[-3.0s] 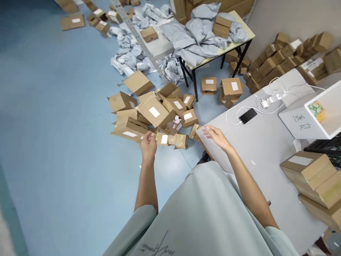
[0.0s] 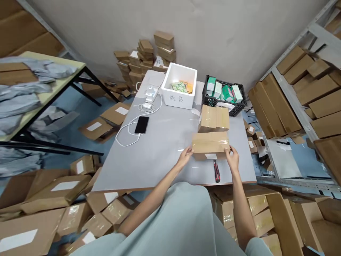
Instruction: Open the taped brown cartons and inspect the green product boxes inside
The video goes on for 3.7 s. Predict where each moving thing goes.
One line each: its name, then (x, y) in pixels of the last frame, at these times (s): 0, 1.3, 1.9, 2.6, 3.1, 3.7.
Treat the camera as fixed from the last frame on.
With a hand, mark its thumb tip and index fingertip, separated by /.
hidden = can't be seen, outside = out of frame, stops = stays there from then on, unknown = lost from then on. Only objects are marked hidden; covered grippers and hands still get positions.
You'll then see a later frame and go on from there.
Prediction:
taped brown carton with white label: (210, 145) (166, 148) (168, 146) (173, 155) (176, 154) (176, 153)
right hand: (226, 148)/(228, 146) (189, 157)/(190, 153) (188, 158)/(189, 156) (198, 154)/(198, 161) (202, 154)/(199, 155) (194, 166)/(194, 163)

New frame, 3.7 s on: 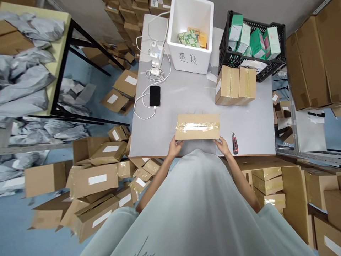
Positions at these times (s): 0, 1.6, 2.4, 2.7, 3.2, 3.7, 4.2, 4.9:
taped brown carton with white label: (198, 127) (199, 122) (201, 132) (201, 131) (201, 132) (197, 136) (197, 134) (212, 133)
left hand: (184, 140)/(181, 134) (178, 132)/(183, 134) (182, 132)/(180, 129) (182, 136)/(181, 132) (184, 135)/(182, 131) (180, 129)/(179, 127) (174, 134)/(179, 137) (198, 133)/(198, 133)
right hand: (213, 139)/(212, 135) (216, 136)/(215, 133) (220, 134)/(220, 133) (219, 139)/(220, 135) (217, 141)/(220, 133) (214, 127)/(214, 128) (215, 135)/(213, 133) (222, 140)/(226, 131)

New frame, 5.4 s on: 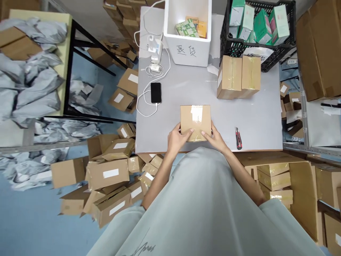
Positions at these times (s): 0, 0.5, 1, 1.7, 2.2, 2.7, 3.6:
taped brown carton with white label: (196, 123) (196, 122) (206, 122) (211, 122) (190, 125) (196, 125) (212, 124)
left hand: (192, 130)/(186, 123) (192, 130)/(186, 122) (185, 124)/(187, 122) (195, 127)/(195, 126) (174, 131)/(172, 128) unknown
right hand: (199, 131)/(207, 115) (199, 125)/(207, 114) (213, 121)/(217, 113) (228, 126)/(229, 118) (206, 129)/(204, 123) (216, 128)/(215, 124) (221, 130)/(225, 120)

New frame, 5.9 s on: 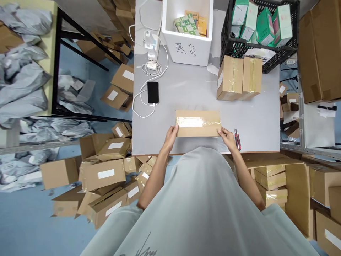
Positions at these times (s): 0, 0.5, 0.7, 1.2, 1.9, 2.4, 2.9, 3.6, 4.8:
taped brown carton with white label: (198, 123) (198, 126) (197, 126) (199, 127) (195, 132) (193, 134) (193, 134) (194, 134) (197, 133)
red and black utility knife: (238, 139) (237, 137) (235, 137) (226, 134) (210, 135) (194, 136) (193, 136) (200, 136) hidden
left hand: (178, 124)/(180, 128) (181, 127)/(180, 125) (181, 127)/(179, 122) (183, 131)/(179, 122) (181, 140)/(181, 127) (181, 143)/(184, 130) (181, 143)/(184, 130) (180, 143)/(183, 129) (188, 138)/(179, 126)
right hand: (218, 130)/(215, 129) (233, 139)/(238, 136) (232, 140)/(236, 138) (223, 133)/(225, 132) (209, 141)/(209, 132) (200, 139)/(191, 135) (199, 139)/(190, 135) (206, 139)/(198, 135) unknown

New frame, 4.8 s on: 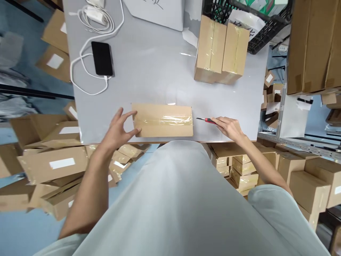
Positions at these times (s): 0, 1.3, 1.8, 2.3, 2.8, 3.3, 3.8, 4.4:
taped brown carton with white label: (163, 120) (188, 121) (173, 123) (168, 123) (168, 123) (167, 123) (167, 122) (170, 125)
red and black utility knife: hidden (219, 122) (205, 129) (179, 132) (153, 133) (147, 130) (146, 127) (151, 135)
left hand: (147, 126)/(137, 110) (176, 147)/(160, 100) (144, 111)/(153, 104) (150, 108)/(153, 104) (151, 109)/(154, 105) (151, 110)/(154, 105) (152, 110)/(155, 106) (152, 113)/(156, 109)

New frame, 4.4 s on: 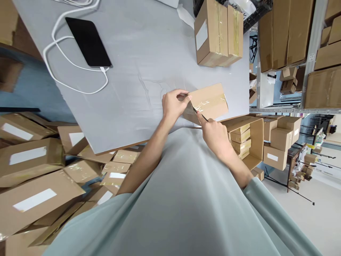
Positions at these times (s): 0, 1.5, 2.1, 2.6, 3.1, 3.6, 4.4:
red and black utility knife: (199, 114) (231, 113) (227, 105) (223, 103) (223, 102) (225, 98) (227, 106)
left hand: (190, 97)/(190, 93) (198, 95)/(192, 87) (222, 100)/(220, 96) (223, 99)/(221, 95) (223, 100)/(222, 95) (223, 99)/(222, 95) (221, 101)/(219, 98)
right hand: (206, 126)/(198, 112) (233, 118)/(229, 108) (230, 111)/(227, 101) (227, 112)/(223, 100) (226, 113)/(223, 101) (229, 110)/(224, 97) (232, 117)/(228, 104)

